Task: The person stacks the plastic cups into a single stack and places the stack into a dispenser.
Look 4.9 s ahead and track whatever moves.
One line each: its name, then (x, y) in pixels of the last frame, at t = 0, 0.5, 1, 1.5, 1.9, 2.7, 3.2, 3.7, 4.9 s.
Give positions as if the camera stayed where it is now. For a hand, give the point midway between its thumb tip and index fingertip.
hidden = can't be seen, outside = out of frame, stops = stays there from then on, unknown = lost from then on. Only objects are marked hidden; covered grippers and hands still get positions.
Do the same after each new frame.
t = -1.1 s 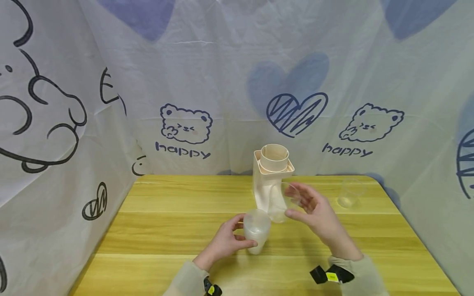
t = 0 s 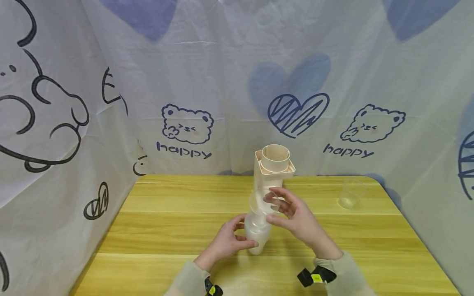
clear plastic cup: (261, 208) (261, 214) (260, 222) (259, 225) (258, 226) (259, 226) (258, 226) hidden hidden
right hand: (265, 200) (262, 206) (260, 211) (260, 214) (260, 216) (259, 217) (267, 213) (299, 203) (356, 186)

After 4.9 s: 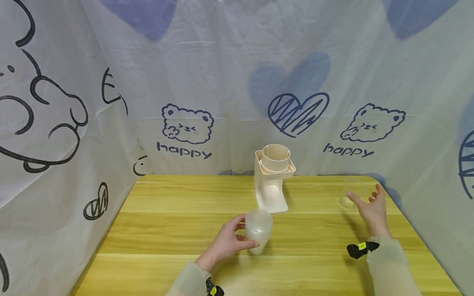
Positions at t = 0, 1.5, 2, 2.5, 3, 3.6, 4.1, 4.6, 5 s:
clear plastic cup: (350, 195) (339, 194) (337, 194) (333, 199) (318, 193) (305, 190) (296, 190) (287, 193) (275, 201)
right hand: (356, 186) (336, 182) (335, 184) (330, 186) (318, 181) (308, 180) (300, 180) (289, 183) (275, 192)

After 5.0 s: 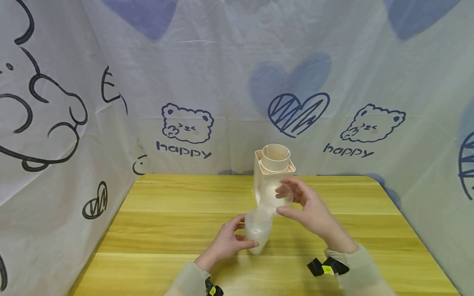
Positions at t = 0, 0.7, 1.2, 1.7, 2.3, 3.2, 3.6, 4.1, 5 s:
stack of translucent plastic cups: (258, 232) (258, 232) (258, 232) (258, 232) (258, 232) (258, 231) (258, 230) (260, 221) (268, 194)
clear plastic cup: (275, 201) (264, 208) (262, 214) (259, 222) (259, 223) hidden hidden hidden hidden
left hand: (254, 224) (254, 224) (253, 224) (254, 224) (254, 223) (249, 224) (249, 224) (251, 214) (258, 186)
right hand: (275, 192) (263, 202) (261, 208) (259, 214) (259, 215) (262, 224) (262, 224) (265, 215) (272, 186)

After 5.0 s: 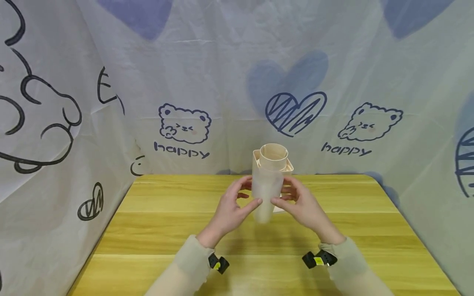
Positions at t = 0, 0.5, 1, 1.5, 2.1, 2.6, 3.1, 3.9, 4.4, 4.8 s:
stack of translucent plastic cups: (266, 193) (269, 179) (270, 163) (272, 147) (275, 134) (278, 129) (278, 135) (277, 142) (277, 145) (276, 147)
left hand: (256, 186) (257, 170) (259, 154) (260, 138) (262, 127) (265, 124) (264, 130) (266, 140) (266, 147) (266, 150)
right hand: (269, 185) (273, 169) (273, 154) (276, 139) (279, 126) (282, 123) (281, 129) (281, 138) (280, 143) (279, 147)

